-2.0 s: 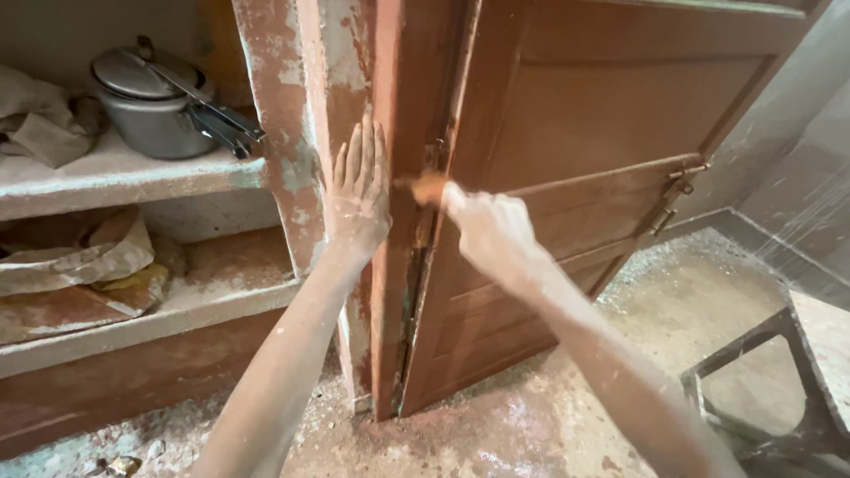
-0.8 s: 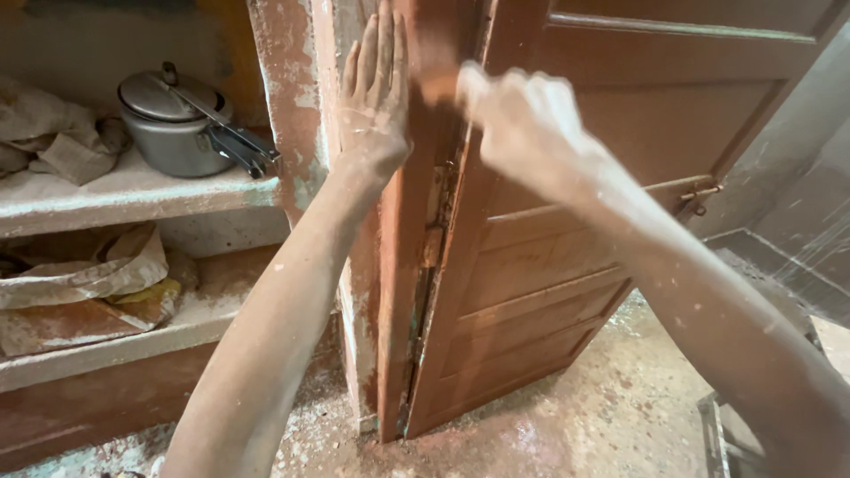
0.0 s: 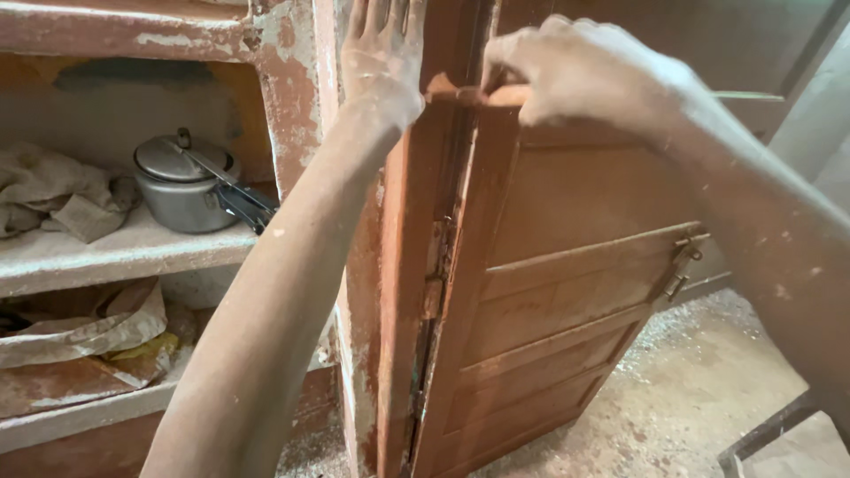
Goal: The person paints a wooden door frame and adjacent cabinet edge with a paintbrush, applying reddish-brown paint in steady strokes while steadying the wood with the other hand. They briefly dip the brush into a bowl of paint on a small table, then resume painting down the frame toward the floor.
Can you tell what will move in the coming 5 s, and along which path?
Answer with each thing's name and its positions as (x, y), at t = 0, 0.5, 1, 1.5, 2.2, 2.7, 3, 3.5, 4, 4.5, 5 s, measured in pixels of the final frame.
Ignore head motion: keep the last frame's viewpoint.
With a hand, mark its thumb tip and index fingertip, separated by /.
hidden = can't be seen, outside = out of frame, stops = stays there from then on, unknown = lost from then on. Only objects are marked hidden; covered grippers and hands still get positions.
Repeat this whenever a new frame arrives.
orange-handled paintbrush: (475, 96) (489, 40) (448, 142) (425, 317) (417, 289) (449, 319) (376, 346) (443, 341) (415, 340) (393, 353) (424, 363)
left hand: (430, 80)/outside (397, 135)/(404, 39) (412, 311)/(399, 246) (387, 345)/(381, 279) (387, 376)/(371, 315) (376, 372)/(346, 315) (361, 354)/(340, 310) (362, 380)/(342, 321) (369, 393)/(340, 333) (359, 388)/(336, 334) (377, 419)/(356, 354)
right hand: (517, 103)/(492, 70) (517, 56)/(482, 27) (495, 161)/(479, 154) (451, 356)/(436, 330) (442, 337)/(426, 304) (436, 364)/(453, 332) (379, 379)/(386, 339) (428, 381)/(449, 347) (421, 391)/(428, 351) (390, 395)/(404, 357) (427, 406)/(436, 372)

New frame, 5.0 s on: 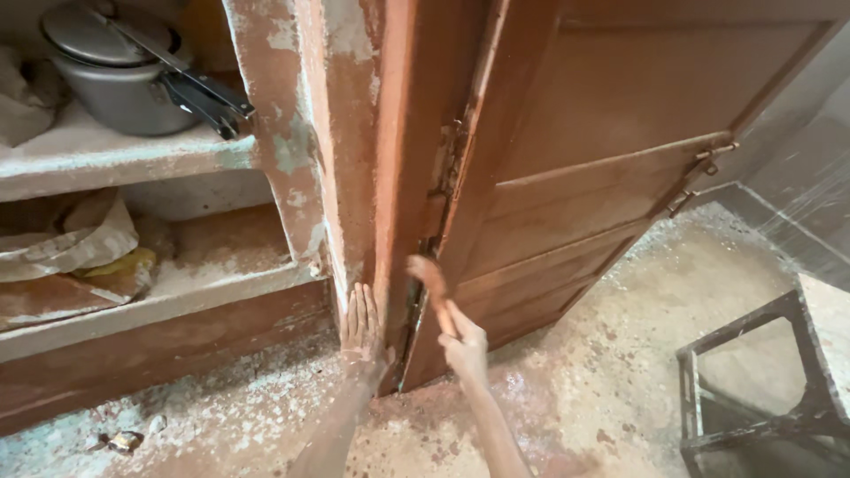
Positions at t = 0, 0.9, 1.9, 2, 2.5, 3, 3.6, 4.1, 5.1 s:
orange-handled paintbrush: (437, 292) (444, 306) (450, 313) (448, 318) (380, 333) (424, 326) (420, 326) (372, 329) (374, 344)
left hand: (390, 348)/(365, 285) (393, 353)/(362, 295) (381, 344)/(360, 301) (383, 354)/(359, 308) (375, 345)/(360, 313) (381, 361)/(358, 318) (386, 355)/(362, 319) (358, 335)/(345, 321) (370, 358)/(337, 340)
right hand: (442, 335)/(449, 300) (450, 350)/(457, 317) (451, 352)/(461, 322) (442, 357)/(456, 328) (392, 373)/(393, 338) (420, 365)/(433, 333) (425, 356)/(432, 325) (373, 367)/(380, 334) (380, 372)/(385, 342)

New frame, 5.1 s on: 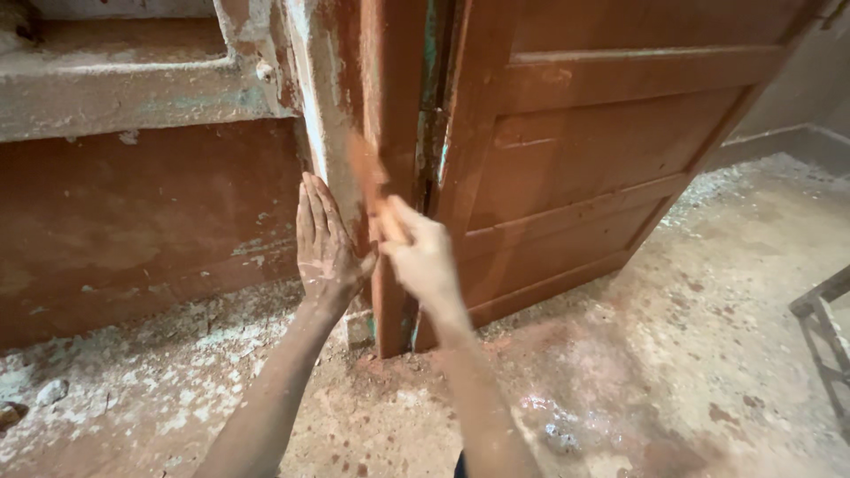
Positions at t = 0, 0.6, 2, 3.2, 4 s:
orange-handled paintbrush: (377, 193) (389, 203) (420, 52) (412, 309) (421, 265)
left hand: (372, 240)/(312, 176) (371, 260)/(311, 196) (395, 286)/(352, 209) (389, 281)/(366, 222) (400, 276)/(389, 218)
right hand: (388, 242)/(397, 193) (399, 250)/(405, 204) (465, 148)/(439, 86) (422, 335)/(415, 302) (428, 297)/(428, 259)

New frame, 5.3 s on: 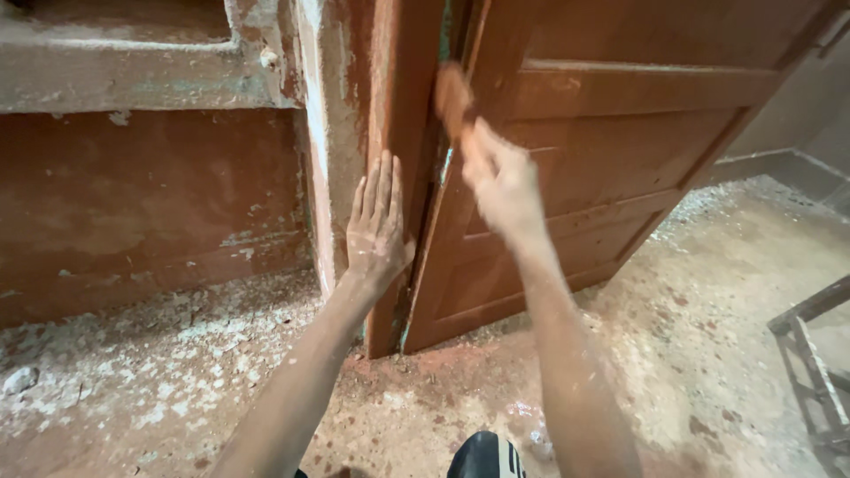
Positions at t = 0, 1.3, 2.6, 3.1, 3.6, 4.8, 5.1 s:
orange-handled paintbrush: (460, 117) (441, 195) (441, 146) (418, 238) (432, 143) (436, 137) (419, 207)
left hand: (391, 224)/(392, 150) (385, 214)/(400, 151) (380, 198)/(401, 135) (373, 199)/(399, 137) (371, 197)/(387, 139) (371, 178)/(386, 119) (348, 185)/(363, 120)
right hand: (470, 153)/(480, 126) (423, 239)/(452, 200) (409, 184)/(446, 137) (394, 245)/(399, 230) (414, 180)/(439, 164) (435, 125)/(457, 133) (404, 200)/(419, 210)

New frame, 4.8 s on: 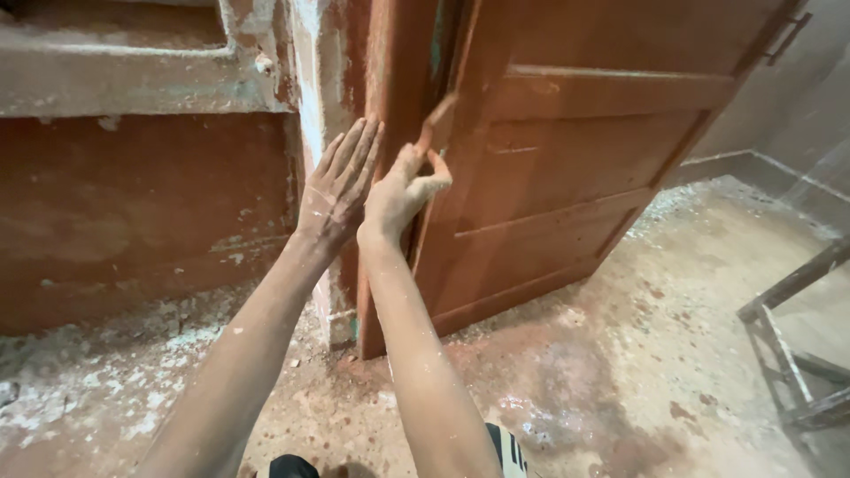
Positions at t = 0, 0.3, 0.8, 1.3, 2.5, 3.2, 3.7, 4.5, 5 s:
orange-handled paintbrush: (428, 133) (411, 201) (425, 134) (397, 249) (486, 132) (419, 251) (403, 261) (427, 167) (398, 260)
left hand: (364, 173)/(379, 117) (342, 181)/(357, 118) (363, 178)/(370, 123) (347, 202)/(365, 138) (402, 230)/(410, 176) (365, 225)/(373, 166) (394, 220)/(395, 164) (360, 216)/(373, 160) (350, 196)/(373, 138)
right hand: (427, 121)/(447, 129) (397, 194)/(411, 204) (423, 124)/(438, 130) (420, 210)/(392, 226) (477, 165)/(504, 144) (401, 236)/(412, 246) (403, 228)/(385, 259) (414, 157)/(405, 179) (385, 249)/(369, 233)

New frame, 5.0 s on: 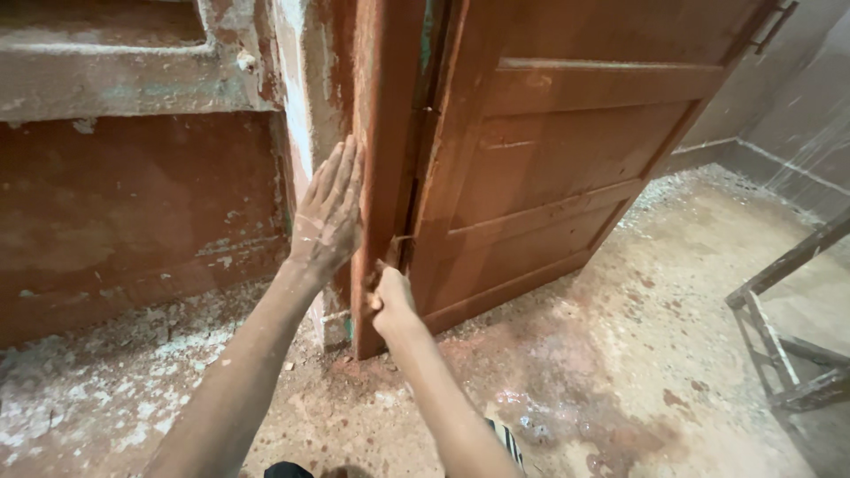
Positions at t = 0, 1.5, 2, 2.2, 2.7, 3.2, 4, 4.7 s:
orange-handled paintbrush: (390, 260) hidden (415, 223) (396, 248) (386, 193) (394, 251) (389, 291) (400, 334)
left hand: (338, 197)/(360, 136) (387, 44)/outside (351, 177)/(347, 100) (341, 208)/(333, 144) (344, 270)/(335, 202) (338, 289)/(328, 225) (386, 300)/(355, 249) (386, 316)/(371, 265)

